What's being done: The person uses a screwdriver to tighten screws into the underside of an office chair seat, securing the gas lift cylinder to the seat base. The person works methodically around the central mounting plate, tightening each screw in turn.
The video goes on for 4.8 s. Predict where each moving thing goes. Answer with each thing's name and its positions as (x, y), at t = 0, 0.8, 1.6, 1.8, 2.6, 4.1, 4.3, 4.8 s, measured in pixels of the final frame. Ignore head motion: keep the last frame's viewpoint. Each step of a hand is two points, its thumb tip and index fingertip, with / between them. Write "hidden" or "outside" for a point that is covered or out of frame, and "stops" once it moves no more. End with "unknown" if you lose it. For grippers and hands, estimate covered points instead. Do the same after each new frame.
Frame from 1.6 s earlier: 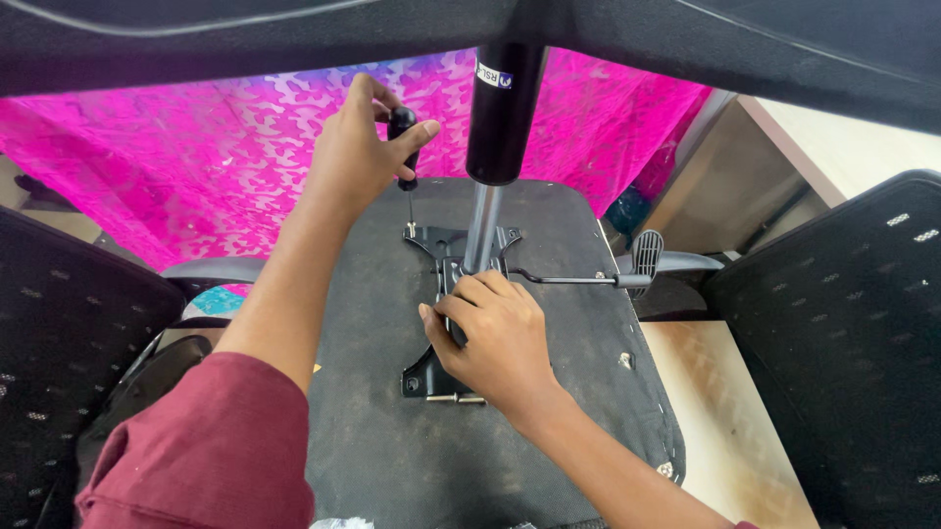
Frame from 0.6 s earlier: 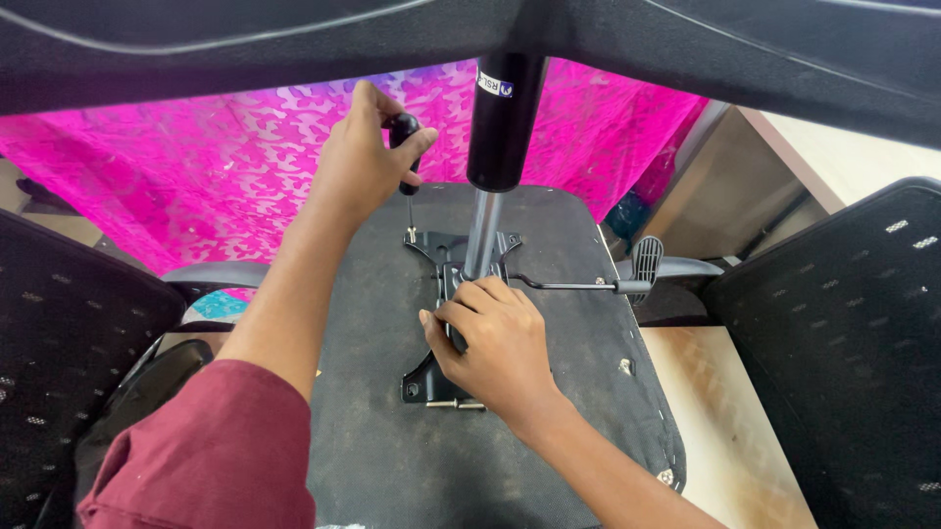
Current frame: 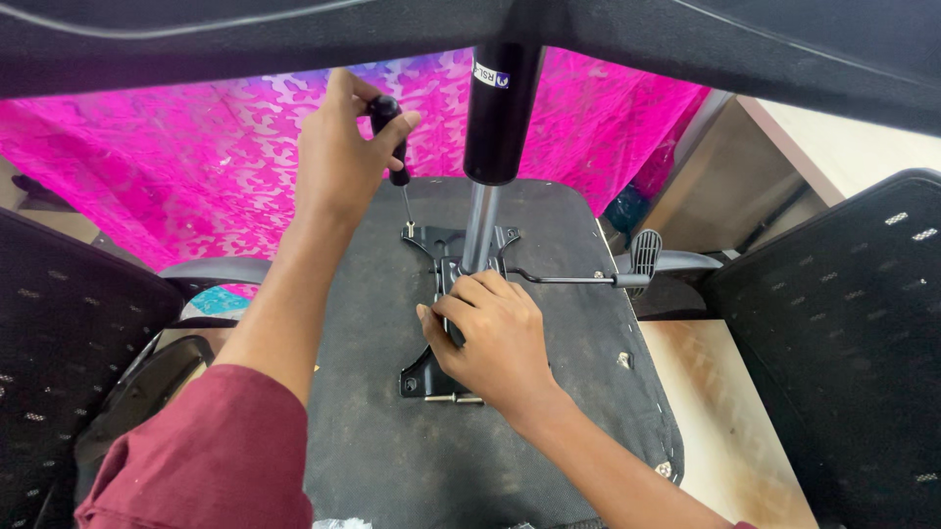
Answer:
black-handled screwdriver: (394, 153) (452, 293) (475, 292) (475, 290) (474, 288) (626, 315) (687, 342) (783, 394)
silver screw: (410, 231) hidden (410, 228) (410, 230) hidden hidden hidden (470, 406)
left hand: (416, 116)/(372, 102) (447, 178)/(455, 192) (399, 223)/(407, 222) (407, 225)/(399, 224) (415, 219)/(399, 216) (483, 417)/(486, 402) (479, 423)/(484, 407) (606, 439)/(603, 424)
right hand: (423, 310)/(441, 319) (431, 229)/(426, 244) (450, 230)/(443, 254) (451, 231)/(445, 257) (449, 230)/(443, 258) (629, 299)/(631, 294) (684, 330)/(713, 307) (779, 375)/(856, 339)

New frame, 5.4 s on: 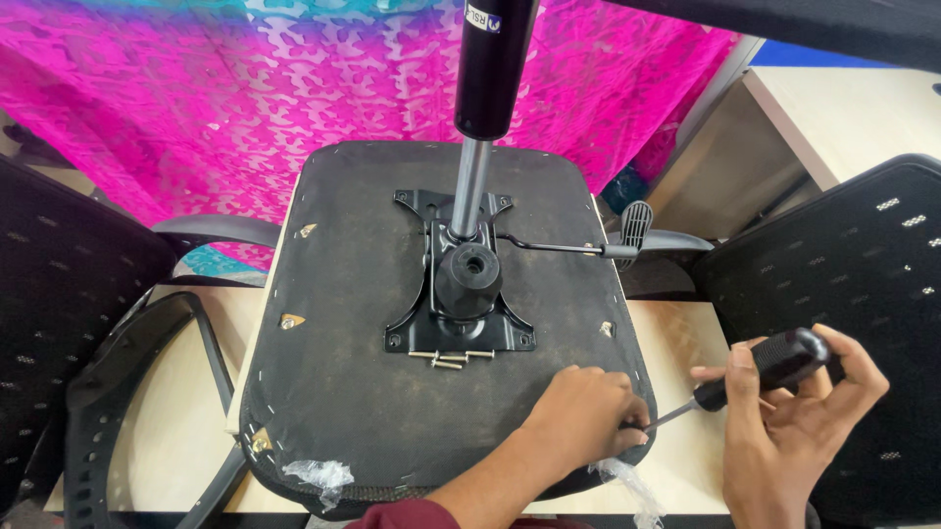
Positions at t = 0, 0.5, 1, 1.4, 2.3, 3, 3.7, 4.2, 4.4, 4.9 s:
black-handled screwdriver: (743, 376) (742, 396) (723, 386) (719, 378) (721, 369) (707, 363) stops
right hand: (744, 350)/(814, 338) (778, 371)/(815, 345) (745, 346)/(763, 328) (771, 349)/(768, 315) (766, 327)/(774, 293) (712, 319)/(728, 309) (750, 336)/(753, 299) (750, 328)/(748, 293) (724, 318)/(736, 300) (726, 316)/(742, 288)

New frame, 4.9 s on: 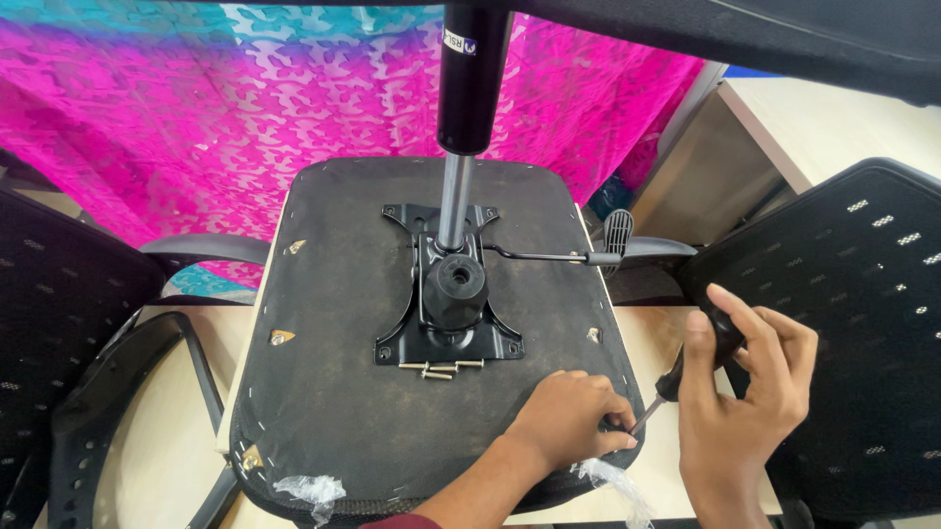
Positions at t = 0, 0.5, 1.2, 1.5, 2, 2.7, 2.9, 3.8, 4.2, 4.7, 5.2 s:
left hand: (632, 448)/(625, 431) (632, 447)/(626, 430) (632, 448)/(626, 431) (632, 447)/(626, 430) (631, 447)/(627, 430) (630, 426)/(633, 420) (648, 393)/(653, 382) (697, 396)/(698, 346) (697, 393)/(696, 335) (702, 388)/(696, 328) (707, 386)/(702, 324)
right hand: (704, 321)/(718, 293) (716, 323)/(728, 295) (715, 321)/(721, 298) (720, 320)/(733, 286) (720, 321)/(717, 287) (721, 326)/(735, 299) (747, 339)/(743, 306) (710, 323)/(739, 294) (709, 319)/(729, 292) (721, 321)/(747, 287) (732, 321)/(740, 286)

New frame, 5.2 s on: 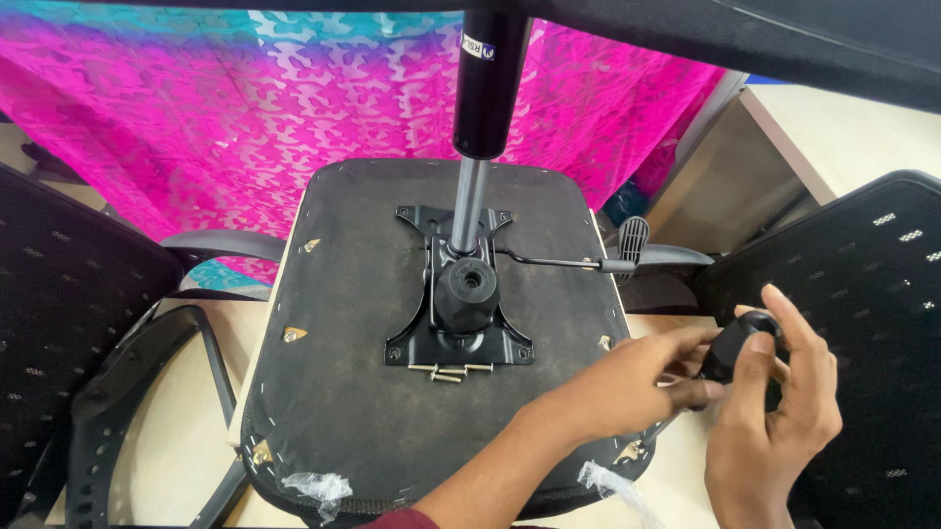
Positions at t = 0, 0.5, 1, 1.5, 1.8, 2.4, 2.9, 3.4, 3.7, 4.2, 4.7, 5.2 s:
left hand: (725, 399)/(720, 335) (716, 400)/(718, 335) (707, 395)/(709, 338) (707, 397)/(697, 343) (714, 397)/(710, 328) (713, 397)/(702, 337) (717, 401)/(716, 330) (719, 392)/(718, 316) (709, 393)/(706, 327) (712, 397)/(708, 328) (718, 396)/(708, 324) (722, 398)/(714, 329)
right hand: (753, 333)/(762, 297) (749, 335)/(763, 297) (730, 335)/(752, 305) (723, 329)/(751, 298) (737, 331)/(746, 292) (719, 325)/(738, 294) (727, 327)/(759, 288) (735, 335)/(757, 295) (713, 328)/(735, 295) (713, 326)/(753, 287) (732, 328)/(747, 293) (746, 330)/(751, 295)

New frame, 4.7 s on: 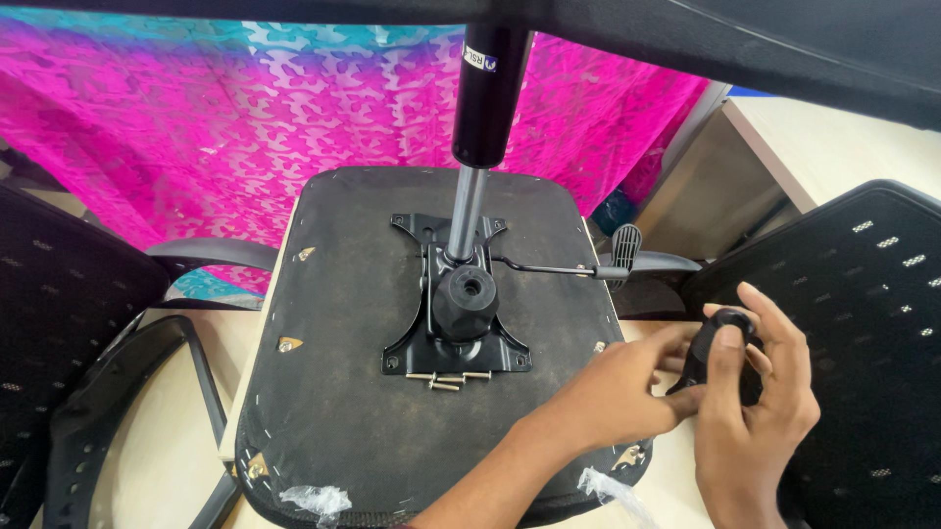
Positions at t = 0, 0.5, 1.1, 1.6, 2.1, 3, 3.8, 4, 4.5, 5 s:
left hand: (712, 396)/(700, 326) (716, 398)/(707, 330) (707, 394)/(698, 333) (710, 394)/(701, 327) (717, 386)/(713, 324) (721, 390)/(707, 336) (708, 392)/(708, 336) (712, 389)/(706, 331) (710, 400)/(697, 346) (712, 402)/(695, 349)
right hand: (726, 329)/(739, 295) (739, 331)/(743, 297) (716, 330)/(740, 301) (715, 324)/(746, 288) (744, 327)/(751, 291) (742, 329)/(750, 294) (725, 323)/(756, 286) (753, 329)/(754, 290) (728, 331)/(756, 297) (727, 330)/(758, 296)

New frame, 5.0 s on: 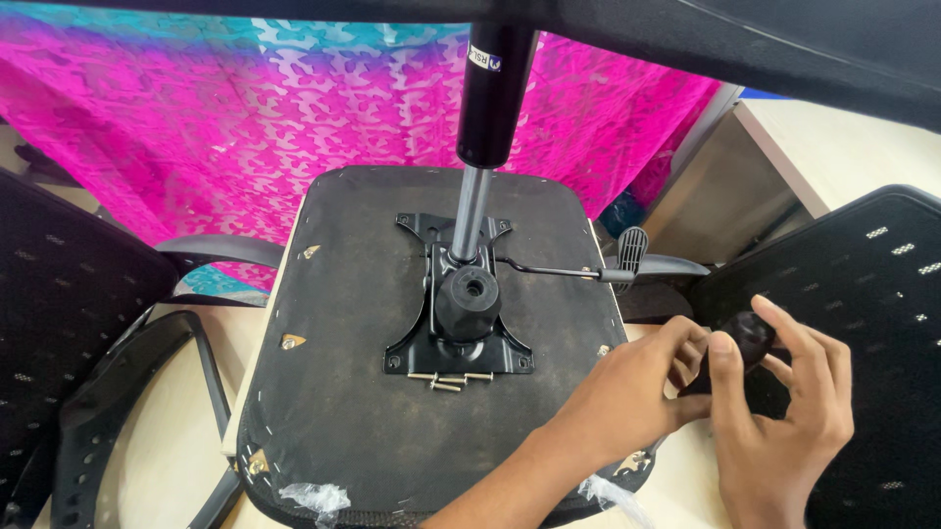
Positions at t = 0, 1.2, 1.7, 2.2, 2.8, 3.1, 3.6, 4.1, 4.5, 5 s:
left hand: (717, 408)/(701, 354) (730, 404)/(724, 337) (726, 407)/(715, 348) (731, 408)/(715, 348) (735, 410)/(728, 340) (732, 410)/(716, 345) (732, 411)/(722, 346) (736, 411)/(729, 345) (731, 408)/(722, 345) (734, 409)/(730, 338)
right hand: (733, 336)/(766, 302) (748, 337)/(771, 304) (737, 342)/(765, 312) (737, 336)/(767, 302) (756, 342)/(778, 301) (738, 337)/(772, 305) (743, 330)/(774, 297) (756, 337)/(785, 296) stops

